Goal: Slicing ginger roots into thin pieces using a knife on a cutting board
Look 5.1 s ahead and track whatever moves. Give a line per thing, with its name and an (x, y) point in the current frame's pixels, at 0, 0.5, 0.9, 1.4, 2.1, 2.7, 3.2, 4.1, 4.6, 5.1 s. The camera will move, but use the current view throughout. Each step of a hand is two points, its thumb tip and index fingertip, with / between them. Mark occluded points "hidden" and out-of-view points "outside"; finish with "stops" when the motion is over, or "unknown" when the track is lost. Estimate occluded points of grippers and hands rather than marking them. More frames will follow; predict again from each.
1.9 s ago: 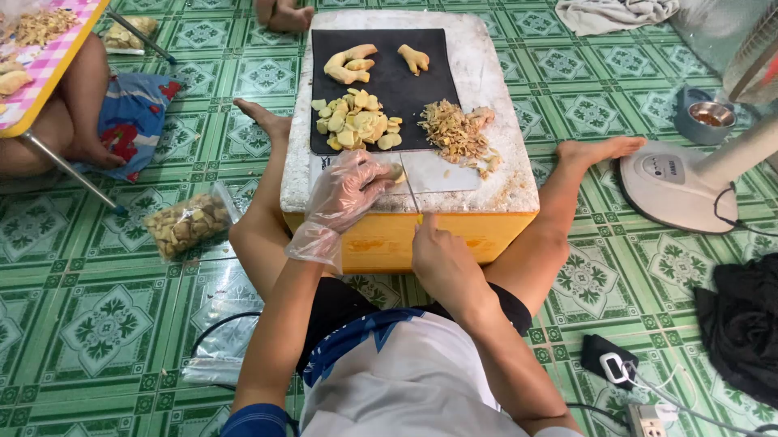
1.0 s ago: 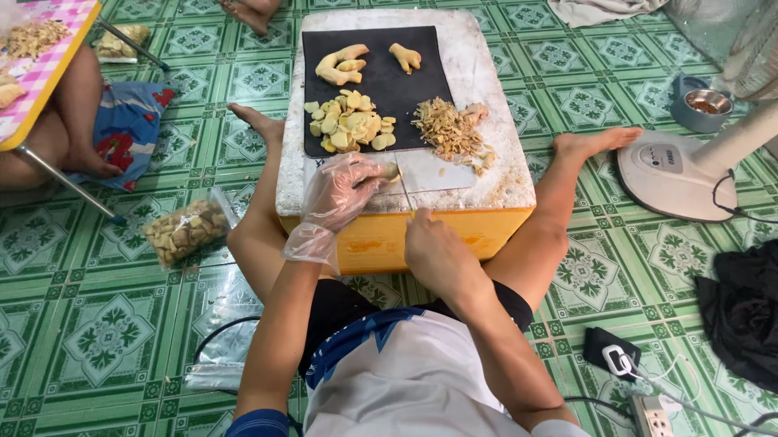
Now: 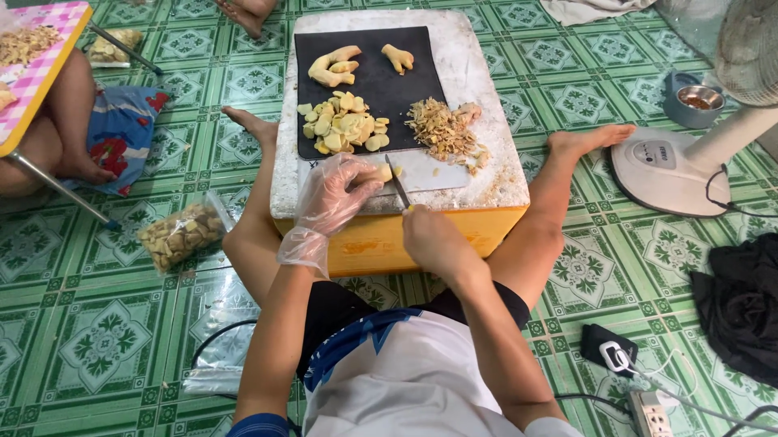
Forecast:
right hand: (407, 220)/(415, 226) (407, 255)/(409, 213) (418, 222)/(420, 206) (439, 238)/(410, 225) (408, 234)/(401, 246) (418, 244)/(411, 255) (399, 237)/(395, 248) (401, 237)/(396, 250) (397, 230)/(392, 245) (395, 211)/(386, 229)

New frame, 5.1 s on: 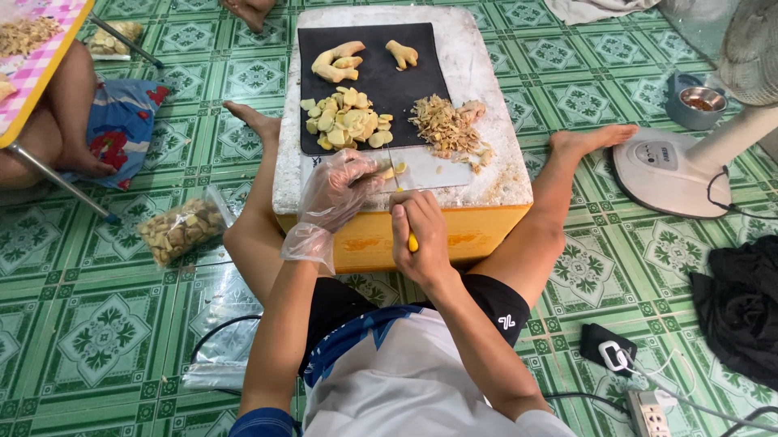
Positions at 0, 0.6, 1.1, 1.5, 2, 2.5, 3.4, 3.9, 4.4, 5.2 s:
yellow-handled knife: (399, 189) (401, 196) (396, 186) (399, 194) (395, 186) (394, 181) (403, 206) (411, 206) (412, 214) (406, 209)
right hand: (398, 206)/(388, 224) (402, 214)/(389, 227) (393, 202)/(382, 214) (394, 213)/(389, 226) (392, 203)/(382, 213) (386, 201)/(386, 214) (404, 230)/(396, 243) (423, 221)/(411, 240) (419, 237)/(408, 251) (411, 236)/(403, 248)

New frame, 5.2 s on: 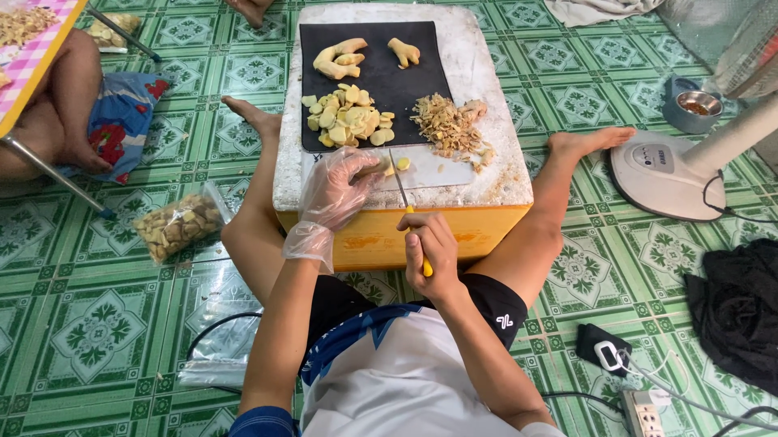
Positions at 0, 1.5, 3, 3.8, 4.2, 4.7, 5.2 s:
yellow-handled knife: (408, 208) (405, 205) (397, 183) (403, 203) stops
right hand: (414, 235)/(406, 246) (408, 227)/(399, 240) (393, 204)/(388, 216) (405, 225)/(396, 236) (406, 228)/(399, 242) stops

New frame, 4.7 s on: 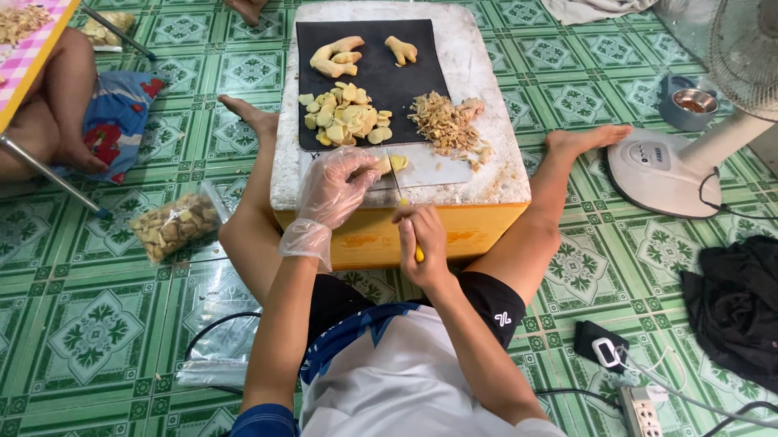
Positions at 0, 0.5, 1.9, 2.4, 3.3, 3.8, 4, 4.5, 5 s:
yellow-handled knife: (404, 202) (404, 204) (407, 201) (402, 205) (402, 205) (399, 204) (396, 189) stops
right hand: (407, 221)/(396, 237) (408, 223)/(400, 241) (414, 226)/(404, 240) (406, 231)/(397, 245) (405, 227)/(398, 243) (400, 229)/(390, 243) (396, 211)/(385, 223) stops

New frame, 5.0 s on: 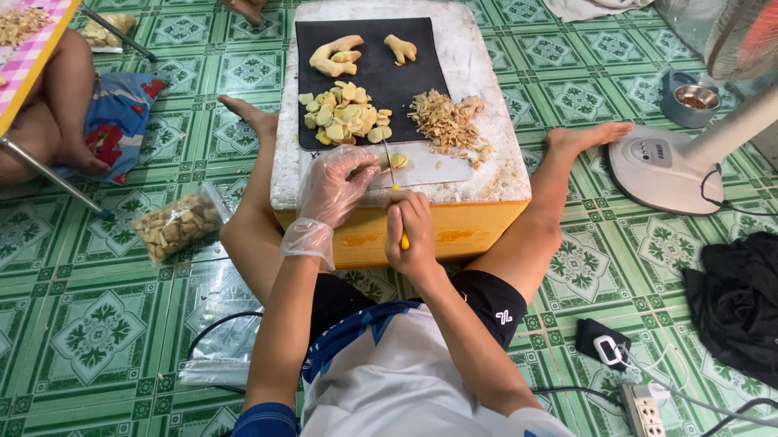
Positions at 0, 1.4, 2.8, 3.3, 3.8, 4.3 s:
yellow-handled knife: (395, 187) (394, 190) (396, 203) (403, 211) (426, 196) (431, 192)
right hand: (393, 208)/(384, 222) (387, 205)/(383, 224) (392, 223)/(387, 237) (406, 234)/(396, 250) (456, 206)/(437, 219) (443, 213)/(427, 227)

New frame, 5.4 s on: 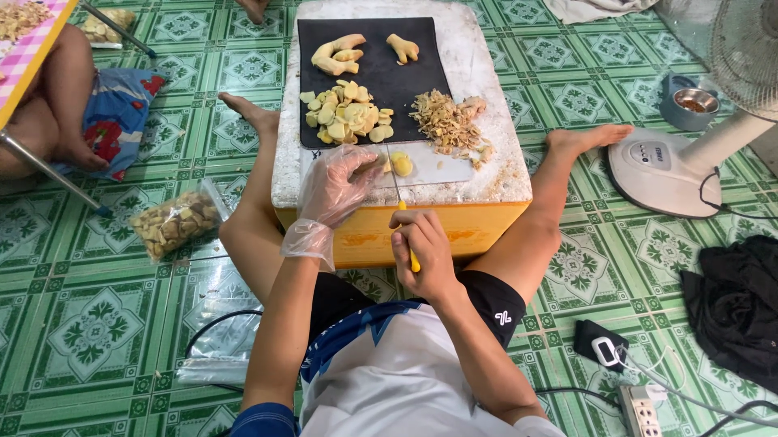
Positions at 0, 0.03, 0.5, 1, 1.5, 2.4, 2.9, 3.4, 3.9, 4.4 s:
right hand: (396, 233)/(395, 245) (396, 233)/(395, 246) (396, 224)/(395, 238) (390, 217)/(388, 230) (387, 216)/(385, 229) (407, 222)/(400, 234) (404, 229)/(398, 239) (395, 231)/(391, 242) (401, 224)/(396, 237) (399, 230)/(395, 243)

